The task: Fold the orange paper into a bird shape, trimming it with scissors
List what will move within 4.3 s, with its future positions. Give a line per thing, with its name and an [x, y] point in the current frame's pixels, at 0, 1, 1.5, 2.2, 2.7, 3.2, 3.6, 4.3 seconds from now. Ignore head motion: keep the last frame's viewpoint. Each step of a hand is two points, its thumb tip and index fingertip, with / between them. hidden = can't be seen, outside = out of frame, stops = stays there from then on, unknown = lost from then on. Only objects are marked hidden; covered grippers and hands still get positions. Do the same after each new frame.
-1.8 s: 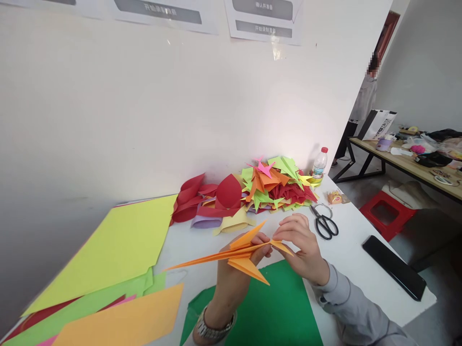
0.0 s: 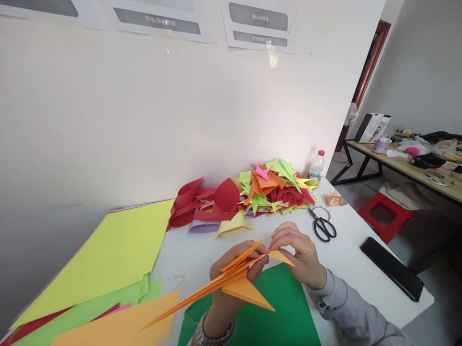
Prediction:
orange folded paper bird: [235, 275] [233, 278] [234, 273] [234, 268] [236, 266] [232, 262] [239, 259] [237, 260]
left hand: [262, 255]/[258, 261] [264, 260]/[258, 266] [267, 260]/[260, 263] [269, 262]/[261, 264] [268, 255]/[263, 257] [259, 250]/[257, 253] [265, 250]/[262, 253] [265, 247]/[262, 254]
right hand: [276, 248]/[270, 254] [279, 256]/[269, 260] [273, 260]/[270, 259] [272, 259]/[266, 258] [277, 250]/[268, 257] [277, 243]/[274, 250] [272, 250]/[271, 250] [280, 252]/[274, 247]

